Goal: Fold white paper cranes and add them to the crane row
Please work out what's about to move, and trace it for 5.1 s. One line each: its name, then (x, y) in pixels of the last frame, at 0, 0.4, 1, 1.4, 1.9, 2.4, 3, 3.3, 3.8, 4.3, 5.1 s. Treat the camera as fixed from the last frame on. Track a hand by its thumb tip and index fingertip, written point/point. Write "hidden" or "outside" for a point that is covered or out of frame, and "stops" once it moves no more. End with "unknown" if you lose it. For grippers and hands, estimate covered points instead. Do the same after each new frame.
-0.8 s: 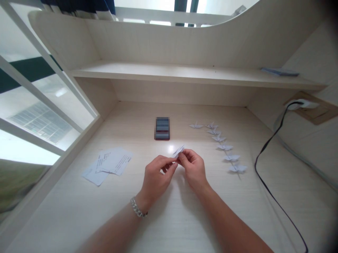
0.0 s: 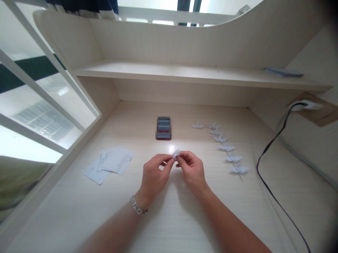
left hand: (173, 161)/(174, 158) (172, 160)/(173, 160) (174, 160)/(174, 160) (174, 160)/(173, 162) (174, 161)/(175, 160) (173, 160)/(172, 163) (173, 161)/(174, 163) (175, 162)/(174, 164) (176, 163)/(175, 165) (176, 163)/(175, 166) (177, 165)/(176, 167)

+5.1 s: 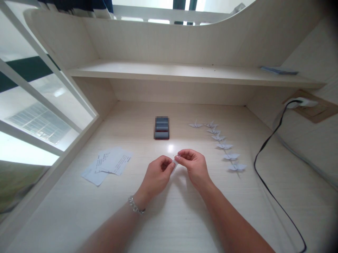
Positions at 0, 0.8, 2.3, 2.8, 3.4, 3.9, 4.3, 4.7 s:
partly folded white paper crane: (175, 161) (174, 163) (167, 165) (164, 162) (169, 167) (172, 158) stops
left hand: (175, 164)/(174, 167) (173, 162)/(173, 165) (168, 157)/(166, 159) (162, 153)/(161, 156) (169, 158)/(168, 161) (173, 162)/(171, 159) (171, 161)/(170, 159) (170, 163)/(167, 154)
right hand: (176, 158)/(178, 155) (173, 161)/(174, 162) (167, 167)/(169, 173) (167, 168)/(169, 177) (169, 163)/(169, 166) (174, 157)/(174, 159) (173, 159)/(175, 155) (175, 160)/(177, 156)

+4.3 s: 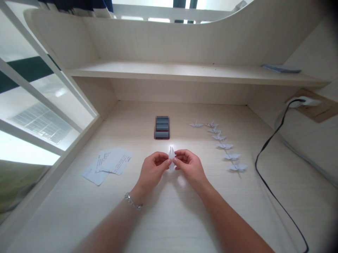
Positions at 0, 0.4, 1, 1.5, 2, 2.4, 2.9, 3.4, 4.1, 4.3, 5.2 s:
right hand: (174, 159)/(175, 154) (175, 159)/(177, 156) (174, 158)/(173, 157) (173, 159)/(175, 157) (173, 164)/(174, 161) (175, 166)/(174, 162) (175, 165)/(174, 161) (174, 163)/(175, 161) (174, 163)/(176, 161) stops

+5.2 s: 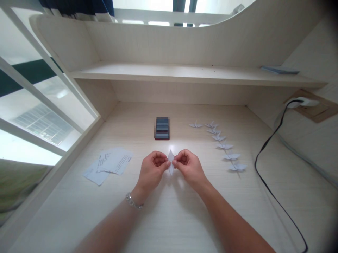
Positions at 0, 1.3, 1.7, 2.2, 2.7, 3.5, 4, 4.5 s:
partly folded white paper crane: (171, 162) (171, 159) (172, 164) (172, 167) (171, 165) (171, 167) (170, 168) (173, 161)
left hand: (171, 163)/(166, 159) (170, 161)/(170, 160) (171, 166)/(172, 164) (169, 168)/(172, 165) (170, 163)/(171, 161) (172, 164)/(169, 161) (171, 163)/(166, 160) (172, 160)/(173, 161)

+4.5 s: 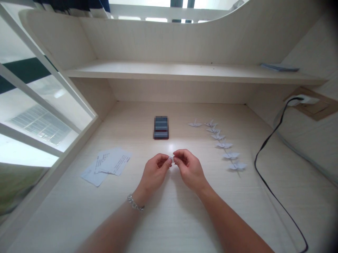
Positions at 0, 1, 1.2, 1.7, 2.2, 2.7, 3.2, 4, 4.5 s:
left hand: (171, 160)/(172, 160) (168, 160)/(169, 164) (166, 160)/(168, 163) (169, 160)/(168, 158) (169, 160)/(170, 156) (168, 159)/(169, 159) (168, 160)/(167, 155) (170, 162)/(166, 157) (170, 162)/(167, 160)
right hand: (176, 159)/(174, 155) (174, 158)/(173, 160) (172, 160)/(171, 161) (172, 161)/(169, 158) (172, 160)/(170, 157) (172, 159)/(171, 154) (172, 160)/(171, 159) stops

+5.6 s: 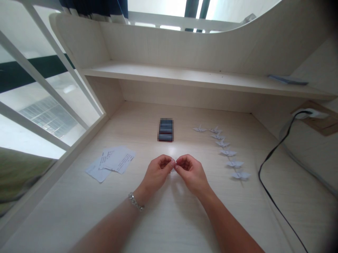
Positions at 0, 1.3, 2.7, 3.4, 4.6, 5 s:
left hand: (175, 163)/(175, 163) (174, 162)/(174, 160) (176, 165)/(177, 162) (176, 166)/(177, 164) (174, 162)/(169, 155) (175, 163)/(170, 155)

